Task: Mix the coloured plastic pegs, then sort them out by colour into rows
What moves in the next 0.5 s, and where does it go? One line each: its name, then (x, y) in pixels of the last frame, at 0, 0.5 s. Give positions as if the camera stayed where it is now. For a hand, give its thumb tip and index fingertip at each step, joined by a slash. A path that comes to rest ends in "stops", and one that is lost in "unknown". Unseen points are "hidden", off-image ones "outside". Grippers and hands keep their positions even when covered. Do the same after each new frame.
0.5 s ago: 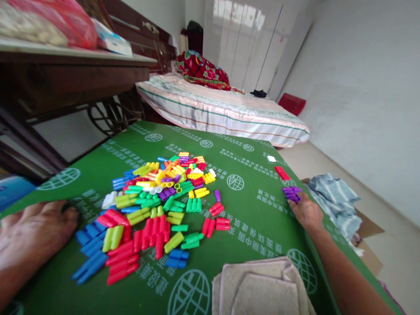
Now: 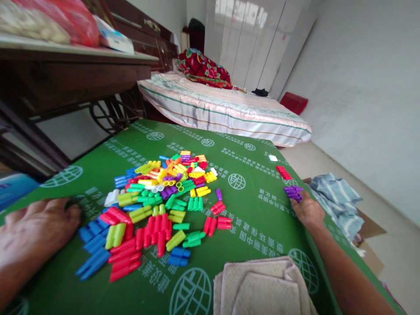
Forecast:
right hand: (294, 198)/(300, 194) (281, 198)/(284, 194)

